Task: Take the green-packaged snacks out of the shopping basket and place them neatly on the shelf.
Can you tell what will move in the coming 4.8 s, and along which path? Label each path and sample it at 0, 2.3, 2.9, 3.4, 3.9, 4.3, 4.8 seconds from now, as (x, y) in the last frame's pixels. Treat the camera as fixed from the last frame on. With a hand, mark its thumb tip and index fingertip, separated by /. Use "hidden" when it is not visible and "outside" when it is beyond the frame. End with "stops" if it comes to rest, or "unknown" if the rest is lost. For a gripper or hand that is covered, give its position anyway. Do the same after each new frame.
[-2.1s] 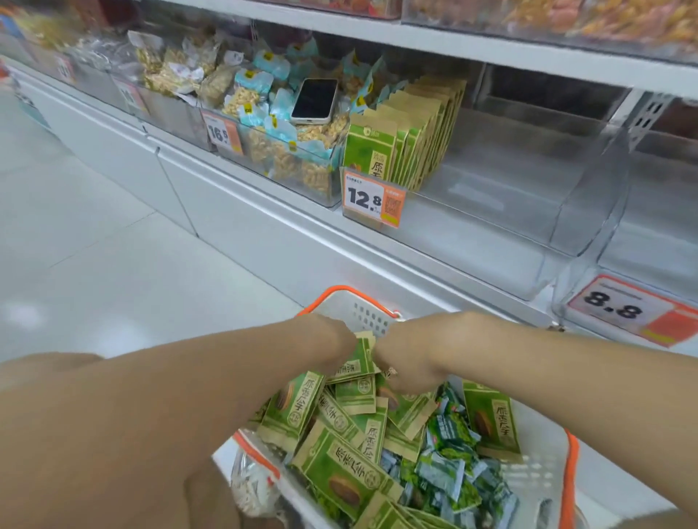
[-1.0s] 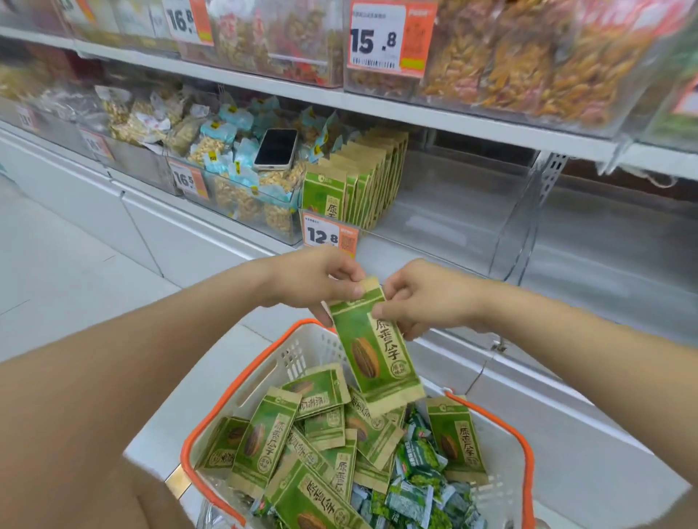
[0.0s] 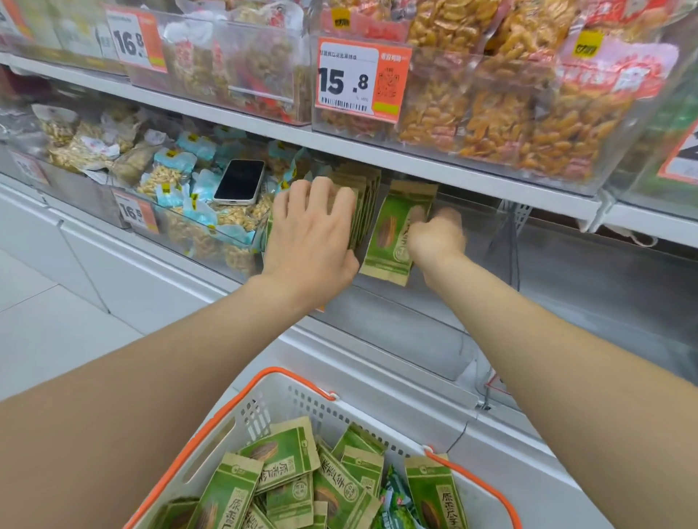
green sunflower seed packet: (397, 232) (392, 204) (392, 204) (392, 204) (392, 204) hidden hidden
green sunflower seed packet: hidden hidden outside (393, 343) (404, 275) (400, 234) (392, 214)

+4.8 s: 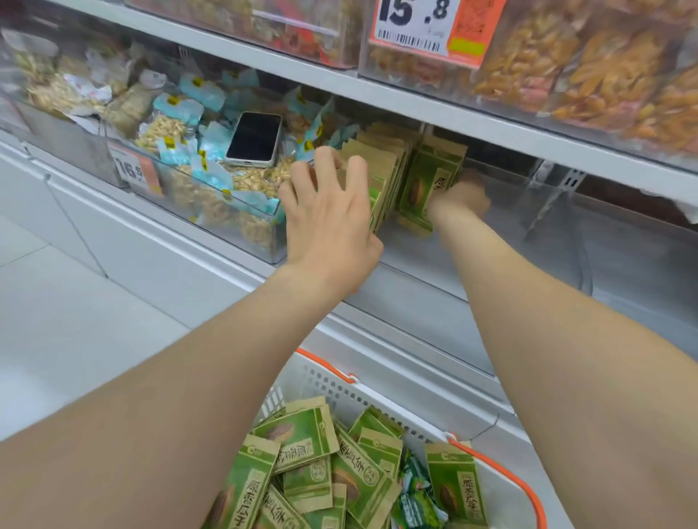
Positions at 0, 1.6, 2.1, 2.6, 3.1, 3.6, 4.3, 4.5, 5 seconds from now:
green sunflower seed packet: outside outside outside (439, 509) (447, 359) (449, 234) (421, 191) stops

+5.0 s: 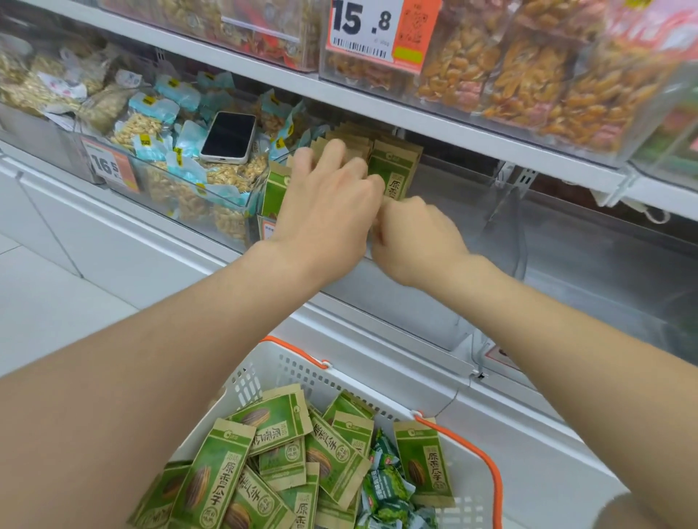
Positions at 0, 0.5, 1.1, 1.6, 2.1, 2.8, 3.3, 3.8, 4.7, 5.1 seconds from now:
green sunflower seed packet: outside outside outside outside (495, 385) (427, 253) (390, 200) (381, 188) stops
left hand: (352, 208)/(363, 206) (376, 460)/(352, 457) outside (444, 521)/(437, 512) (423, 319)/(430, 319) (426, 295)/(396, 236) (337, 231)/(319, 164) (338, 230)/(324, 177) (341, 392)/(329, 389) (316, 460)/(350, 436)
right hand: (377, 224)/(384, 222) (422, 490)/(436, 496) (436, 519)/(436, 518) (446, 477)/(442, 466) (465, 267)/(465, 273) (433, 210)/(418, 237) (408, 176)/(422, 179) (400, 202)/(395, 190) (391, 365)/(392, 376) (415, 409)/(415, 411)

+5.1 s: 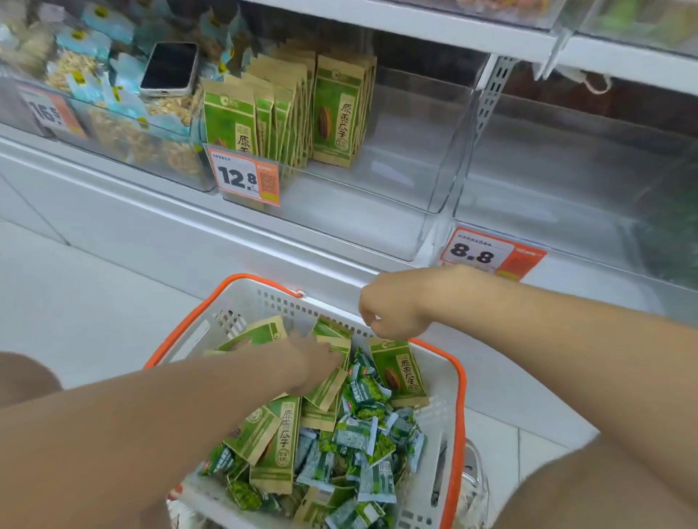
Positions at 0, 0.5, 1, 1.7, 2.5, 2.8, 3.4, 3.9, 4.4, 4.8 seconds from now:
green sunflower seed packet: (324, 381) (309, 402) (365, 316) (327, 189) (347, 109) (339, 129) (333, 122) (325, 107) stops
left hand: (299, 376)/(332, 355) (307, 378)/(314, 376) (361, 278)/(352, 282) (292, 144)/(300, 152) (268, 117)/(253, 79) (272, 150)/(251, 92) (273, 150)/(257, 86) (261, 240)/(259, 237) (198, 381)/(218, 370) (185, 379)/(193, 373)
right hand: (380, 318)/(383, 322) (372, 314)/(373, 318) (376, 242)/(357, 233) (359, 204)/(376, 182) (358, 95)/(368, 102) (347, 121)/(365, 119) (351, 145)/(359, 138) (288, 234)/(297, 245) (269, 347)/(280, 349) (260, 352)/(273, 355)

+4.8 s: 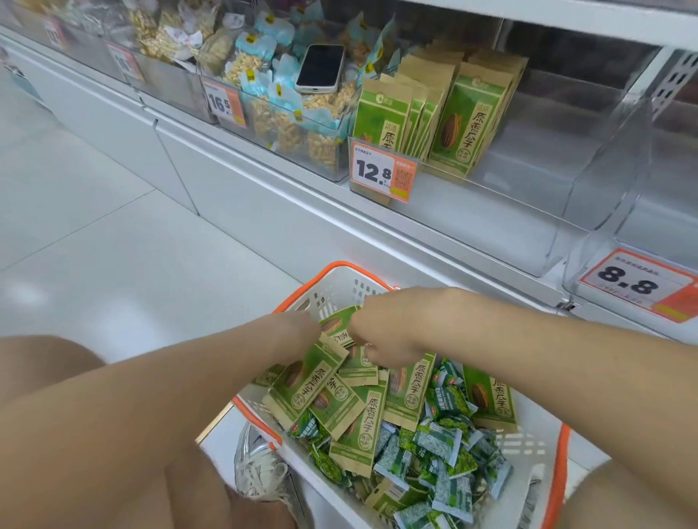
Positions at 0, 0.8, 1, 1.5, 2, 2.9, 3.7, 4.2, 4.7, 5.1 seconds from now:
green sunflower seed packet: (269, 373) (433, 257) (468, 223) (474, 179) (490, 122) (459, 132) (467, 123) stops
green sunflower seed packet: (304, 381) (304, 381) (304, 381) (304, 381) (304, 381) (304, 381) (304, 381) (310, 377) (420, 292) (456, 219)
left hand: (294, 347)/(299, 344) (399, 272)/(422, 242) (461, 259)/(470, 243) (485, 218)/(468, 178) (403, 136)/(416, 103) (437, 137)/(421, 145) (343, 327)/(345, 333) (333, 342)/(341, 350) (425, 230)/(426, 233) (452, 184)/(457, 199)
right hand: (373, 337)/(384, 343) (424, 233)/(443, 205) (458, 154)/(490, 127) (520, 109)/(503, 168) (508, 97)/(514, 123) (471, 130)/(489, 147) (421, 306)/(442, 310) (409, 321)/(423, 330) (428, 270)/(436, 260) (472, 171)/(474, 163)

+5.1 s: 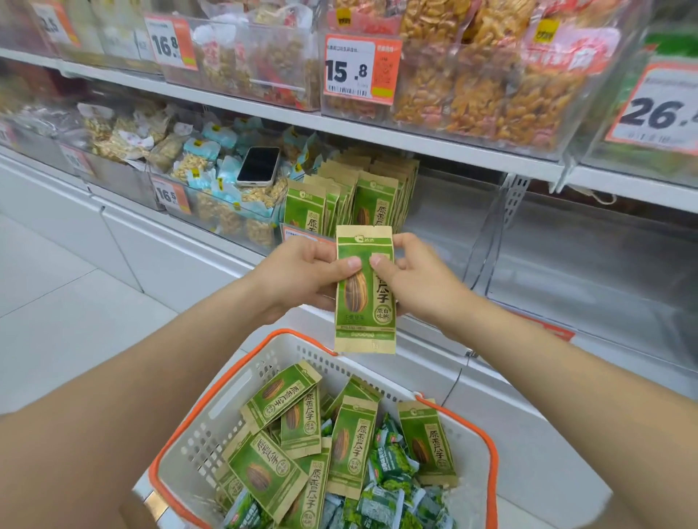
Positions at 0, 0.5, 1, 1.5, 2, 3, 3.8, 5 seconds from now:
green sunflower seed packet: (365, 289) (388, 221) (370, 215) (370, 215) (365, 240) (365, 240) (365, 240) hidden
green sunflower seed packet: (351, 446) (351, 446) (351, 446) (351, 446) (351, 446) (331, 461) (374, 273) (370, 252)
left hand: (356, 263)/(364, 273) (353, 220)/(346, 232) (326, 239)/(326, 216) (324, 241)/(328, 213) (325, 353)/(321, 351) (339, 421)/(346, 422) (365, 239)/(346, 224) (322, 230)/(329, 189)
right hand: (371, 252)/(373, 245) (391, 197)/(394, 205) (379, 212)/(394, 202) (375, 222)/(406, 209) (358, 339)/(373, 346) (379, 372)/(392, 380) (385, 257)/(389, 275) (364, 250)/(376, 240)

